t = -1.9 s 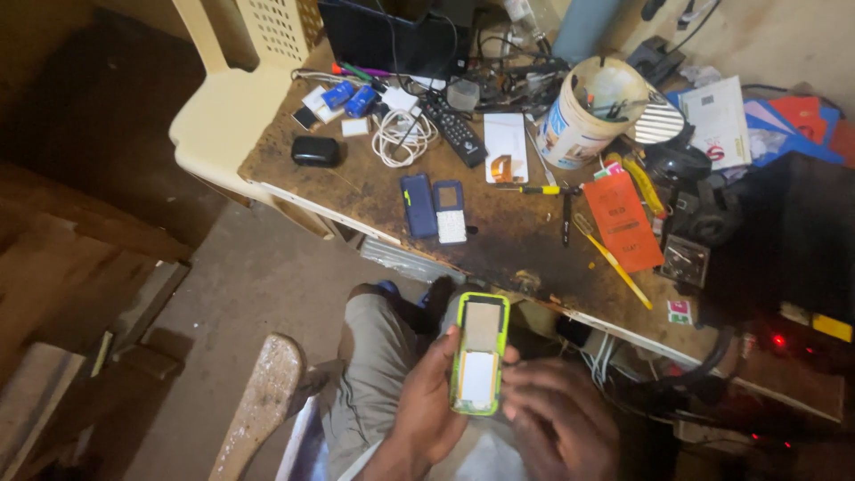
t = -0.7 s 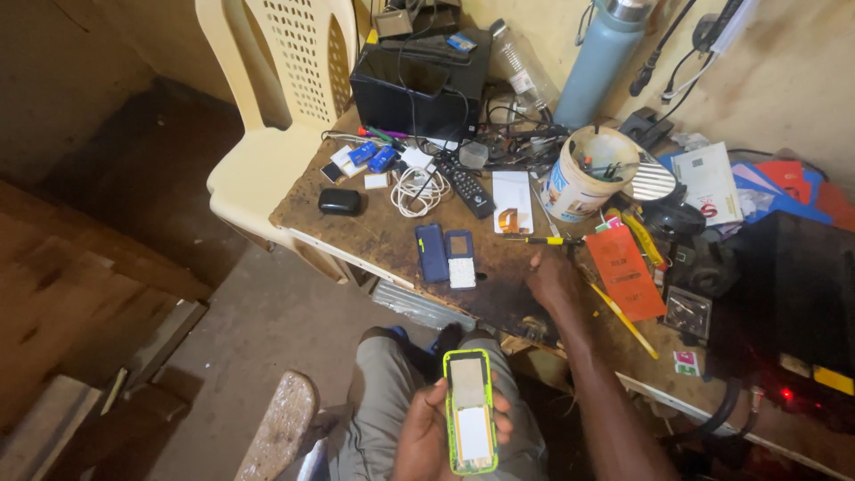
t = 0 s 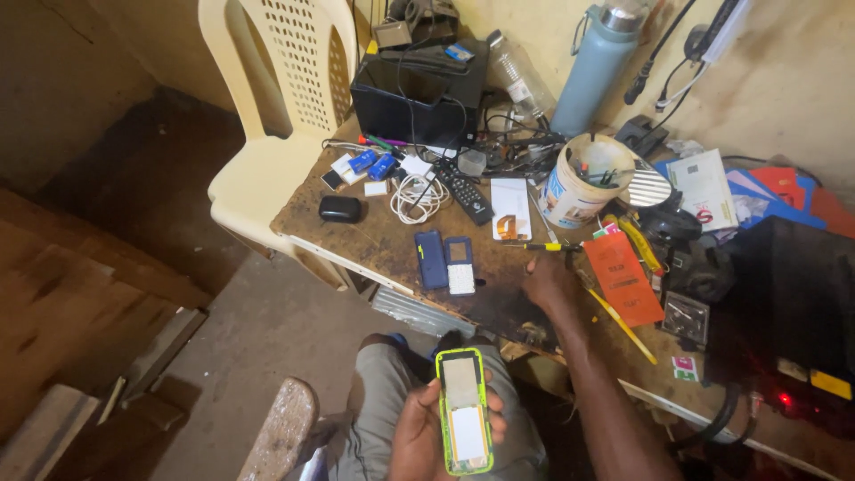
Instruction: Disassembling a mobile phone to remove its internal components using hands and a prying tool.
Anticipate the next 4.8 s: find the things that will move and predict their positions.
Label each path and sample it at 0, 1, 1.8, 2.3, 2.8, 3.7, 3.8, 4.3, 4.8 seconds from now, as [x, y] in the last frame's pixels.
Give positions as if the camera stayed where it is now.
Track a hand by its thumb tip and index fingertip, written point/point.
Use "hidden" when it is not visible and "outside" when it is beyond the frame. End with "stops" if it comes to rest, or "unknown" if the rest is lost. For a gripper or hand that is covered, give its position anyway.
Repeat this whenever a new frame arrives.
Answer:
lime green phone housing: [464, 412] [460, 405] [475, 348] [462, 360] [437, 384] [455, 411] [454, 413] [446, 408] [454, 415]
left hand: [436, 384]/[488, 377] [433, 383]/[480, 368] [390, 340]/[400, 336] unknown
right hand: [528, 274]/[530, 276] [503, 379]/[495, 367] unknown

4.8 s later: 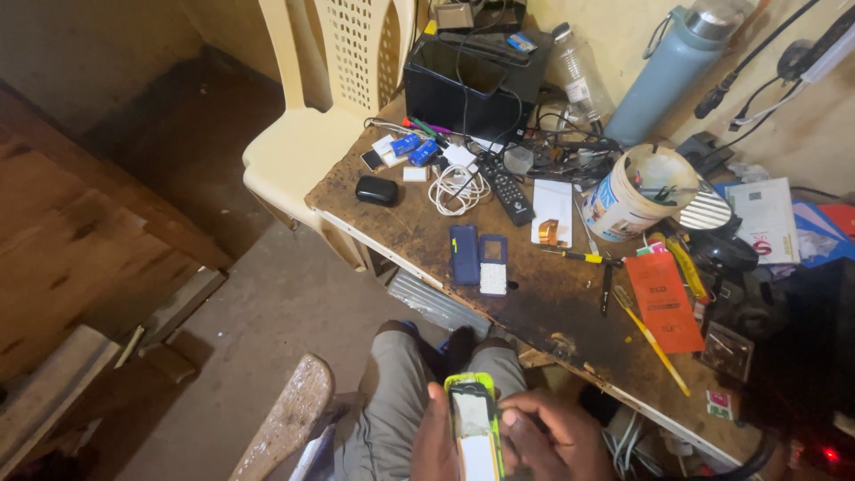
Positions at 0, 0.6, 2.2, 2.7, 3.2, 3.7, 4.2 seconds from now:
lime green phone housing: [474, 430] [478, 431] [517, 441] [506, 438] [510, 439] [497, 432] [494, 422]
phone circuit board with screen: [477, 458] [480, 459] [509, 471] [504, 467] [508, 469] [494, 465] hidden
left hand: [431, 389]/[497, 400] [440, 385]/[509, 411] [482, 399]/[529, 415] [485, 398]/[514, 420] [493, 400]/[508, 404] [482, 402]/[508, 395] [518, 436]/[516, 401]
right hand: [509, 417]/[495, 422] [516, 417]/[498, 412] [552, 453]/[547, 449] [531, 434]/[533, 418] [571, 447]/[552, 437] [546, 459]/[531, 435] [540, 453]/[524, 426]

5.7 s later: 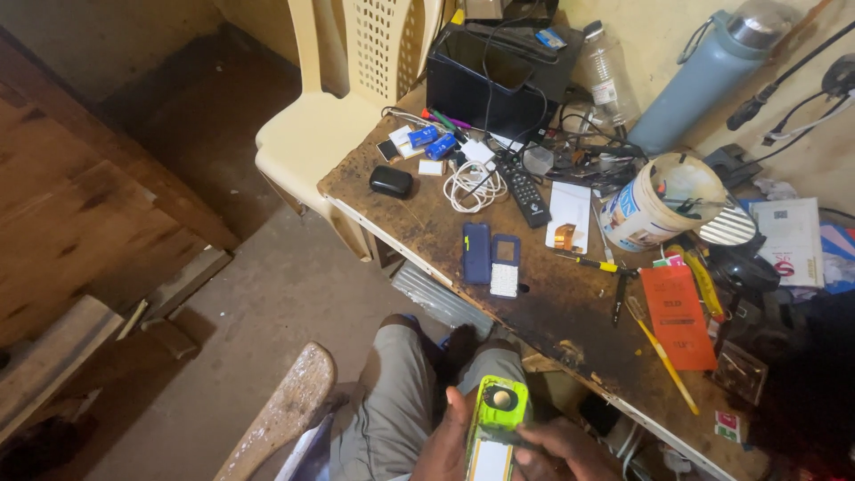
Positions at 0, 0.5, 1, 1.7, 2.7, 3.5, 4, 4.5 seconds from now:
lime green phone housing: [494, 432] [494, 429] [491, 430] [487, 428] [480, 425] [489, 430] [476, 421] [477, 427]
phone circuit board with screen: [489, 461] [489, 463] [488, 459] [484, 457] [476, 452] [487, 432] [475, 422] [477, 429]
left hand: [452, 390]/[521, 431] [458, 385]/[516, 405] [455, 386]/[520, 404] [448, 387]/[511, 419] [442, 376]/[507, 403] [450, 379]/[517, 439] [432, 375]/[507, 384] [433, 384]/[507, 394]
right hand: [525, 448]/[515, 429] [529, 455]/[514, 436] [522, 422]/[529, 390] [516, 466]/[506, 435] [505, 468]/[492, 432] [534, 416]/[530, 387] [532, 466]/[523, 443] [507, 472]/[490, 466]

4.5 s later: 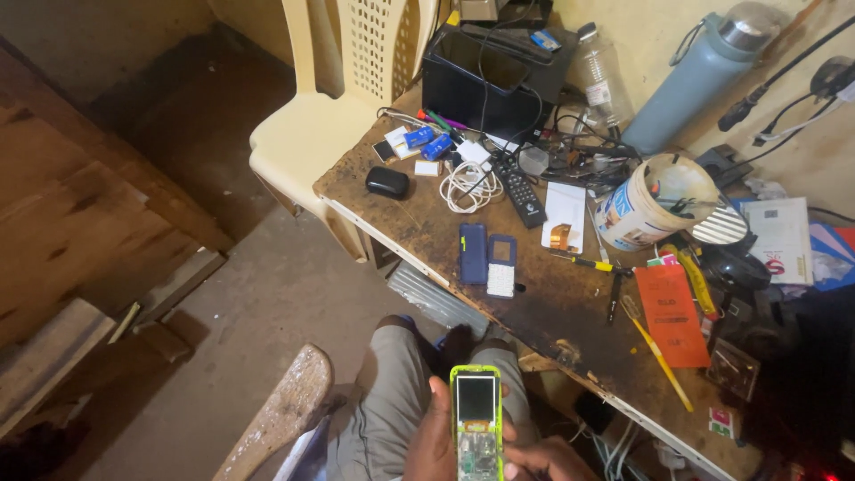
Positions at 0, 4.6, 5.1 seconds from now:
lime green phone housing: [477, 426] [436, 400] [435, 407]
phone circuit board with screen: [477, 428] [439, 400] [443, 402]
left hand: [433, 384]/[506, 393] [378, 380]/[443, 357] [381, 384]/[447, 357]

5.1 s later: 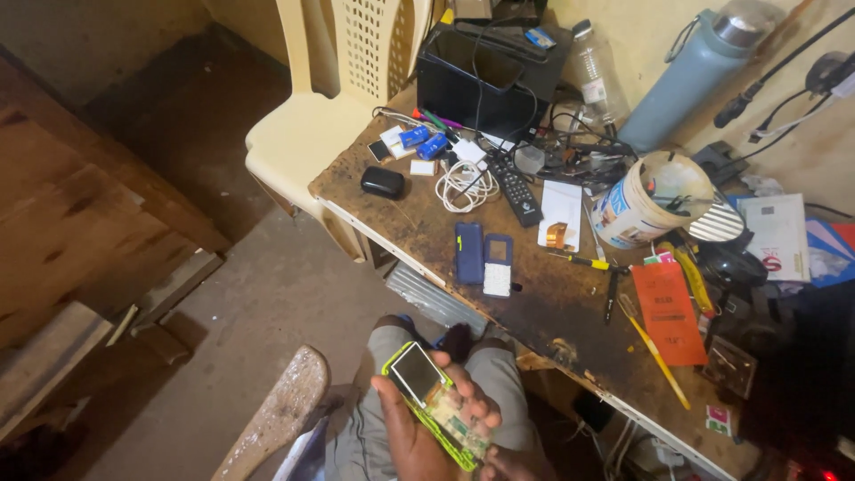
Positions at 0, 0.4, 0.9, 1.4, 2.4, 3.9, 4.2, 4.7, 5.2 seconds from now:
lime green phone housing: [432, 409] [432, 398] [439, 391] [438, 382] [452, 383] [479, 397] [478, 400] [478, 404] [477, 409]
phone circuit board with screen: [440, 404] [439, 392] [446, 388] [444, 379] [468, 378] [495, 435] [493, 436] stops
left hand: [378, 386]/[444, 359] [420, 387]/[444, 350] [449, 411]/[449, 348] [445, 389]/[451, 340] [482, 423]/[475, 348] [468, 426]/[504, 390] unknown

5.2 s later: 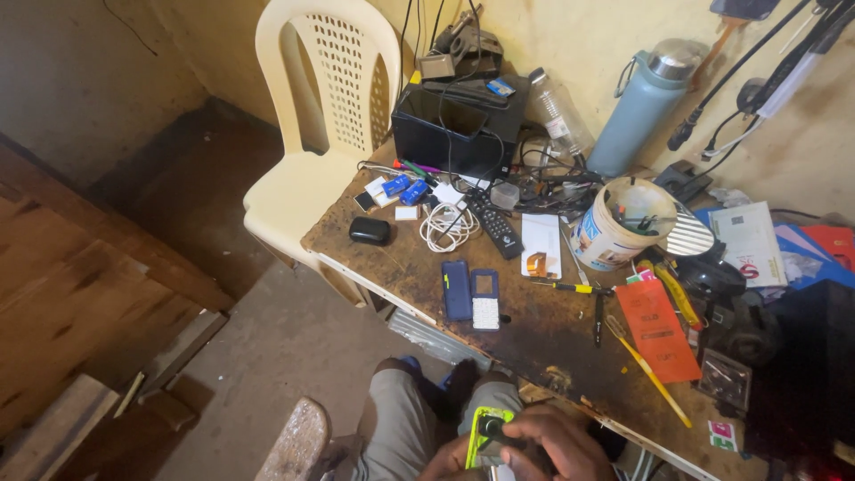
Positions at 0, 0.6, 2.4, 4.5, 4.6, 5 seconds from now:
lime green phone housing: [485, 441] [463, 423] [463, 435] hidden [488, 406] [494, 388]
phone circuit board with screen: [500, 473] [486, 451] [483, 438] [468, 421] [469, 422] [494, 405]
left hand: [473, 456]/[486, 448] [471, 449]/[490, 401] [472, 462]/[500, 433] unknown
right hand: [506, 438]/[502, 425] [504, 462]/[505, 433] [520, 418]/[513, 392] [490, 432]/[484, 436] [494, 427]/[486, 438] [540, 434]/[542, 413]

